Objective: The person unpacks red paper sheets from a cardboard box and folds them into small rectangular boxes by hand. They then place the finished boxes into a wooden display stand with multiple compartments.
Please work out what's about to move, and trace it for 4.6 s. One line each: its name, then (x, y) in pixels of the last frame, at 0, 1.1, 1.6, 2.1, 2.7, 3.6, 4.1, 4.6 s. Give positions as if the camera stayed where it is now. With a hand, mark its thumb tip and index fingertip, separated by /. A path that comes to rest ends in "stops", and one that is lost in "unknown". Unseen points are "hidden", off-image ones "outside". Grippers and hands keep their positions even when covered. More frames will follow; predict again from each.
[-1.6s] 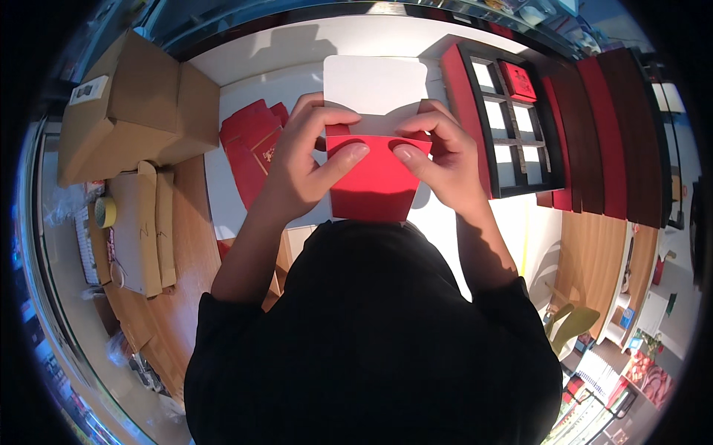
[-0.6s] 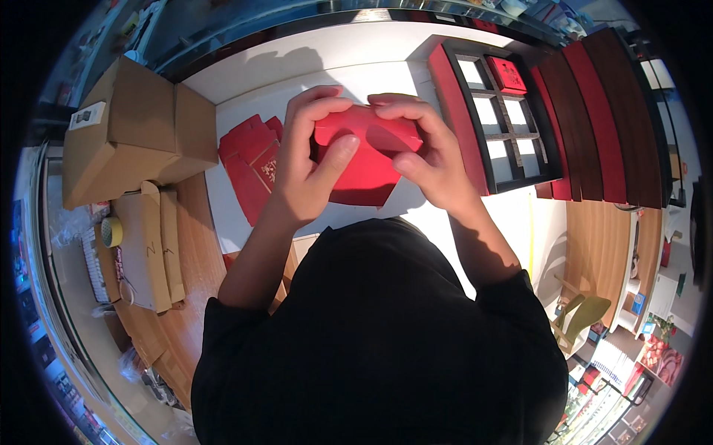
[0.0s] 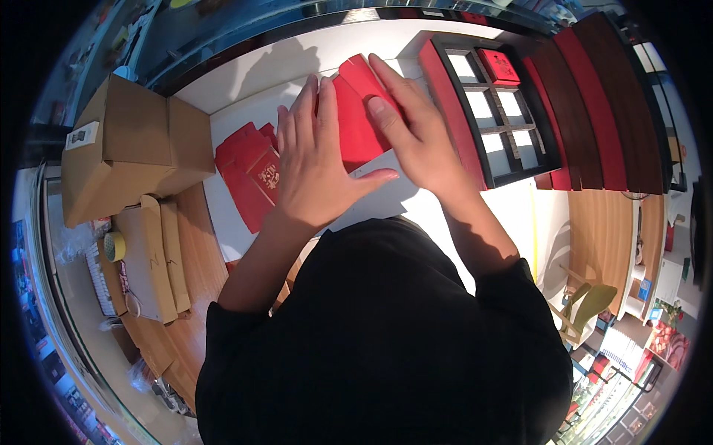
red paper box with gold lettering: (354, 117) (356, 123) (359, 127) (406, 71) (362, 165) (364, 184) (365, 186) (368, 167)
left hand: (381, 155)/(327, 78) (382, 162)/(345, 83) (375, 162)/(346, 87) (330, 121)/(242, 78) (355, 167)/(329, 101) (352, 173)/(334, 135) (356, 174)/(324, 132) (360, 169)/(346, 118)
right hand: (372, 108)/(374, 66) (343, 126)/(358, 69) (357, 137)/(379, 71) (458, 86)/(457, 60) (378, 154)/(379, 98) (385, 175)/(397, 110) (388, 181)/(409, 113) (389, 190)/(390, 144)

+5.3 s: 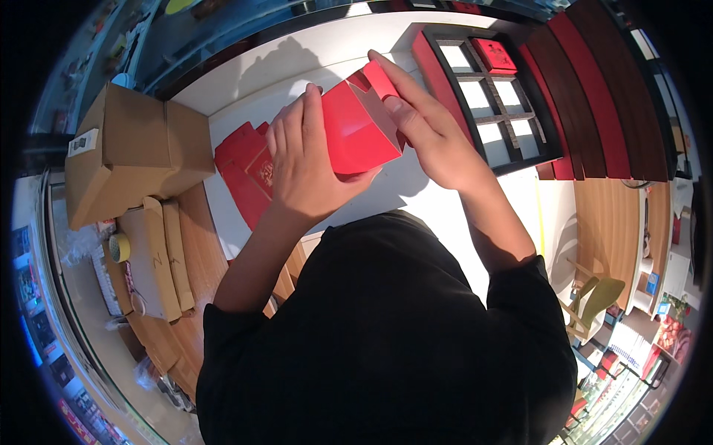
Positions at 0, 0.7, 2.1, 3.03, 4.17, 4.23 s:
red paper box with gold lettering: (351, 125) (341, 127) (373, 91) hidden (631, 52) (630, 50)
left hand: (371, 161)/(321, 84) (364, 162)/(320, 86) (313, 84)/(318, 56) (625, 113)/(650, 101) (640, 117)/(651, 111) (640, 116)/(651, 111)
right hand: (389, 103)/(374, 65) (350, 136)/(356, 72) (404, 156)/(427, 54) unknown

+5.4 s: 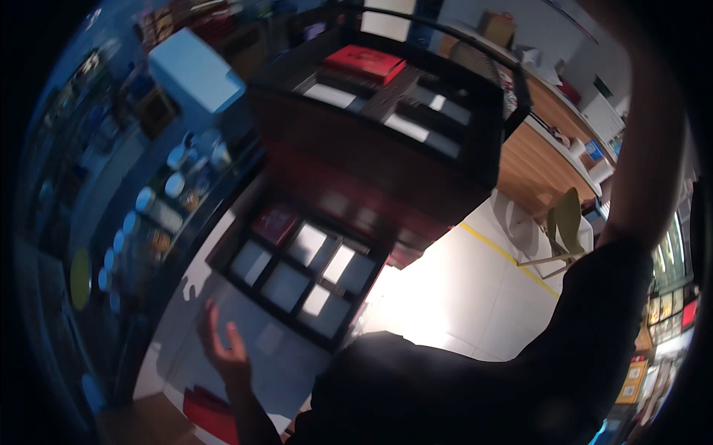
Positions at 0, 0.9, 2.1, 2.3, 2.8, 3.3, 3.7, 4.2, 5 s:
red paper box with gold lettering: (212, 414) (225, 408) (232, 409) (239, 420) (232, 419) (225, 432) (233, 434) (222, 436) (217, 410)
left hand: (230, 332)/(215, 316) (230, 417)/(213, 418) (236, 401)/(197, 386) (244, 407)/(217, 397) (210, 409)/(176, 400) (222, 411)/(193, 402) (223, 413)/(207, 407) (231, 417)/(205, 415) (254, 401)/(189, 384)

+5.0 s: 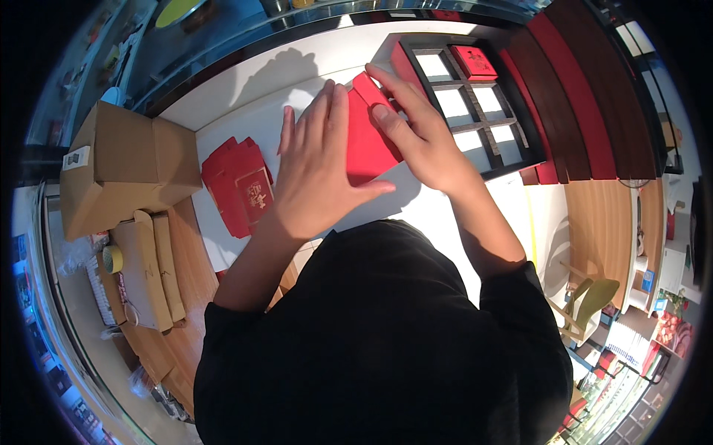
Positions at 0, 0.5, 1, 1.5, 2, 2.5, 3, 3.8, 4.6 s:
red paper box with gold lettering: (361, 131) (360, 128) (355, 127) (360, 130) (364, 100) (329, 129) (362, 172) (364, 150) (362, 130)
left hand: (379, 169)/(338, 84) (378, 165)/(340, 79) (375, 163)/(337, 81) (377, 165)/(349, 83) (371, 146)/(355, 69) (315, 129)/(263, 83) (355, 161)/(338, 130) (355, 163)/(337, 118) (379, 166)/(341, 83)
right hand: (378, 115)/(371, 74) (385, 110)/(377, 64) (386, 106)/(379, 65) (378, 96)/(371, 70) (392, 93)/(410, 50) (381, 157)/(405, 92) (380, 158)/(390, 132) (388, 164)/(395, 137) (385, 115)/(377, 79)

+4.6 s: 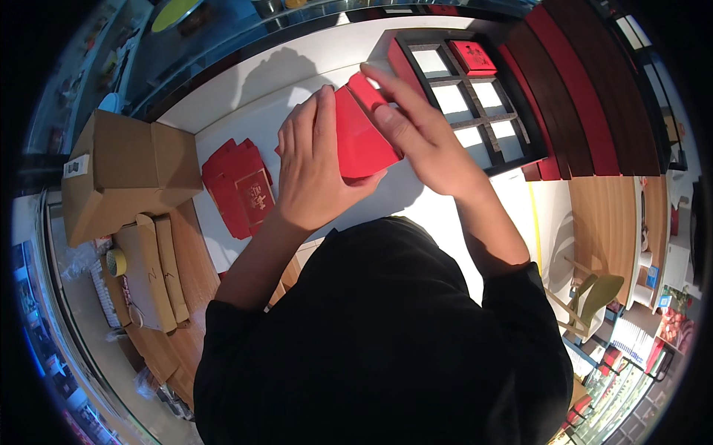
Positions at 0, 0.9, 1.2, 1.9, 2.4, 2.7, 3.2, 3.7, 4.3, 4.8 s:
red paper box with gold lettering: (354, 131) (346, 133) (350, 122) (392, 84) hidden (671, 114) (646, 106) stops
left hand: (374, 167)/(330, 85) (366, 165)/(332, 86) (372, 160)/(335, 78) (307, 67)/(347, 23) (609, 88)/(598, 16) (622, 104)/(646, 90) (624, 96)/(639, 92) stops
right hand: (376, 116)/(368, 78) (348, 152)/(351, 82) (349, 159)/(362, 77) (395, 180)/(435, 85) unknown

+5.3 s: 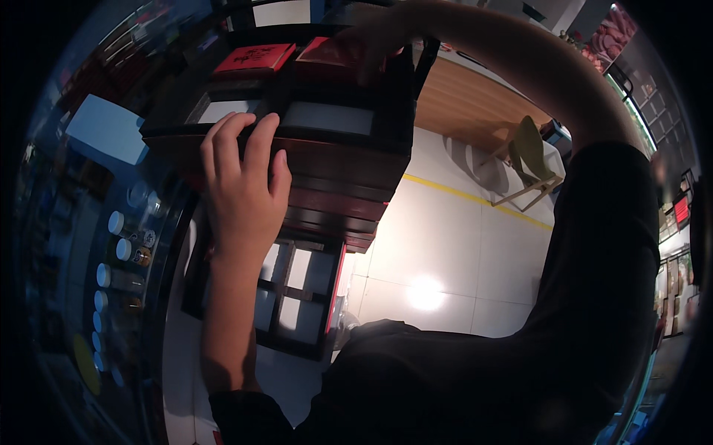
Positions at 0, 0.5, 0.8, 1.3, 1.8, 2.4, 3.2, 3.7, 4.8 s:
left hand: (274, 153)/(275, 117) (271, 154)/(276, 117) (267, 150)/(274, 117) (260, 407)/(242, 405) (267, 444)/outside outside/(226, 441) (268, 428)/(219, 400) (247, 413)/(213, 391) (238, 444)/(206, 443)
right hand: (365, 85)/(351, 57) (314, 73)/(308, 41) (308, 82)/(301, 51) (257, 123)/(234, 87) (268, 428)/(260, 414) (242, 420)/(233, 407) (246, 395)/(219, 388) (269, 385)/(223, 385) (245, 436)/(216, 427)

